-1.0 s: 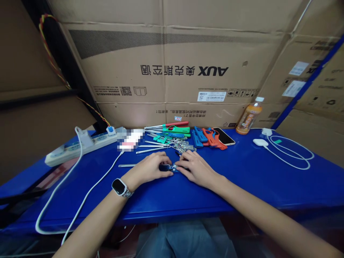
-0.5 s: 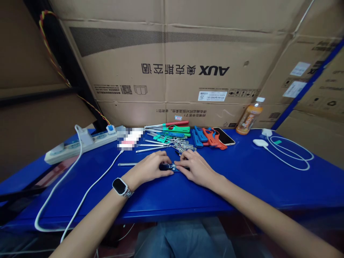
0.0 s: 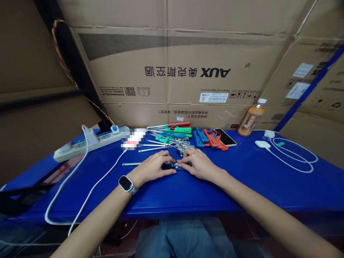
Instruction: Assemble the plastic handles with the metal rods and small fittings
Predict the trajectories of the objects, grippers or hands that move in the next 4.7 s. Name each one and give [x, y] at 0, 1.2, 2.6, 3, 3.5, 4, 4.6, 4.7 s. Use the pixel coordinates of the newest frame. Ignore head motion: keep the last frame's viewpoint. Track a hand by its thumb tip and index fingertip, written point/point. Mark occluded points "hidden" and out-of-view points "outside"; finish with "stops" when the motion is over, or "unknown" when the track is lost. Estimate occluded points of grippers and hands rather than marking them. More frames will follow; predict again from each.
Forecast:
long metal rod: [133, 164] [158, 163] [134, 163] [134, 163] [155, 163] [134, 162] [153, 163] [154, 163]
left hand: [175, 171]/[176, 163] [163, 162]/[166, 164] [166, 168]/[170, 167] [166, 168]/[170, 167] [160, 167]/[165, 159] [159, 163]/[164, 163] [160, 162]/[162, 166] [160, 163]/[163, 165]
right hand: [179, 165]/[177, 164] [174, 162]/[172, 164] [174, 163]/[172, 165] [177, 163]/[171, 159] stops

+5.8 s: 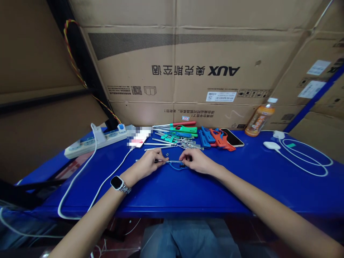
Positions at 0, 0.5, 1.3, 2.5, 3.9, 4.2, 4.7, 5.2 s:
long metal rod: [157, 161] [156, 161] [163, 159] [141, 160] [144, 161] [144, 162] [156, 163] [156, 163]
left hand: [169, 160]/[169, 164] [167, 162]/[171, 162] [166, 158]/[169, 159] [167, 164]/[174, 165] [180, 169]/[182, 166] [180, 169]/[181, 167] [170, 146]/[170, 149] [166, 144]/[168, 144]
right hand: [184, 162]/[180, 163] [184, 161]/[180, 162] [184, 161]/[179, 163] [183, 162]/[178, 163] [193, 166]/[185, 162] [194, 168]/[187, 165] [183, 146]/[180, 147] [169, 137]/[172, 137]

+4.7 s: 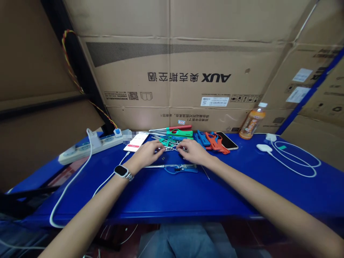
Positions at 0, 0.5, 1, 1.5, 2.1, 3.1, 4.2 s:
long metal rod: [152, 167] [152, 167] [152, 167] [152, 167] [152, 167] [133, 168] [134, 168]
green plastic trigger: hidden [166, 142] [174, 152] [174, 153] [175, 157] [173, 168] [174, 168]
left hand: [166, 150]/[165, 153] [162, 148]/[164, 148] [172, 152]/[175, 151] [172, 157]/[175, 155] [173, 158]/[174, 156] [170, 165]/[173, 167] [170, 164]/[173, 166]
right hand: [178, 150]/[176, 151] [166, 142]/[168, 141] [174, 153]/[175, 154] [175, 152]/[176, 156] [177, 157]/[176, 156] [183, 172]/[178, 172] [183, 171]/[179, 172]

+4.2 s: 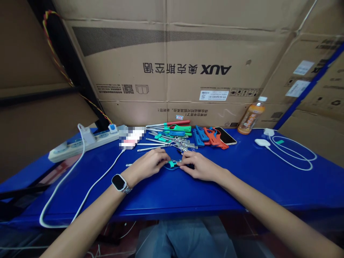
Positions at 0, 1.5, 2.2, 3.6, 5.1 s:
left hand: [167, 160]/[171, 162] [171, 169]/[171, 171] [170, 169]/[171, 170] [174, 169]/[175, 159] [163, 162]/[168, 155]
right hand: [181, 167]/[177, 168] [175, 165]/[176, 166] [176, 164]/[176, 165] [186, 155]/[180, 152] [172, 135]/[172, 131]

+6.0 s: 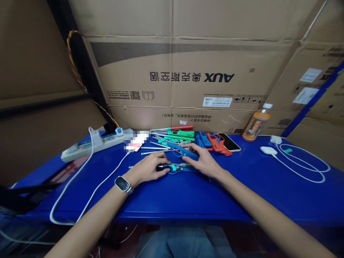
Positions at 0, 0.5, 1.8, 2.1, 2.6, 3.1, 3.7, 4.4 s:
blue handle shell with inner mechanism: [182, 168] [178, 168] [176, 171] [176, 172] [177, 170] [177, 171] [177, 167] [174, 166]
blue handle cover shell: [183, 151] [180, 158] [178, 167] [178, 167] [179, 166] [179, 166] [178, 164] [175, 163]
left hand: [169, 169]/[172, 165] [171, 169]/[174, 166] [167, 175]/[166, 165] [163, 170]/[165, 167] [165, 167]/[164, 167] [165, 168]/[163, 168] [163, 165]/[161, 163] [162, 160]/[166, 158]
right hand: [184, 156]/[182, 147] [180, 165]/[179, 155] [180, 173]/[177, 164] [180, 174]/[177, 164] [181, 169]/[178, 164] [181, 169]/[178, 164] [181, 171]/[183, 164] [178, 170]/[185, 170]

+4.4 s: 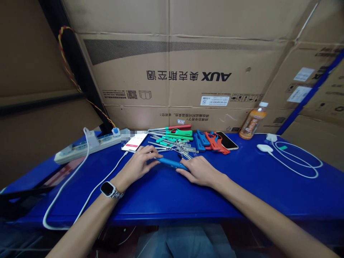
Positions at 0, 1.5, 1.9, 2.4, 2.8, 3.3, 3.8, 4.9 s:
blue handle shell with inner mechanism: [173, 166] [145, 143] [143, 144] [158, 155] [158, 156] stops
long metal rod: hidden [160, 125] [159, 126] [181, 143] [183, 144] [180, 146] stops
blue handle cover shell: [174, 163] [146, 141] [144, 142] [158, 153] [159, 154] stops
small green collar fitting: hidden [165, 138] [176, 138] [196, 138] [199, 140] hidden hidden hidden
left hand: [161, 161]/[165, 158] [157, 137]/[155, 140] [155, 138]/[154, 141] [167, 152]/[168, 152] [168, 154]/[169, 154] [169, 154]/[169, 154] [169, 154]/[168, 155] [171, 155]/[171, 156]
right hand: [177, 170]/[183, 169] [164, 141]/[165, 140] [159, 137]/[161, 136] [198, 133]/[194, 136] [197, 134]/[196, 136] [193, 138]/[194, 142] [192, 139]/[194, 143] [188, 144]/[190, 145]

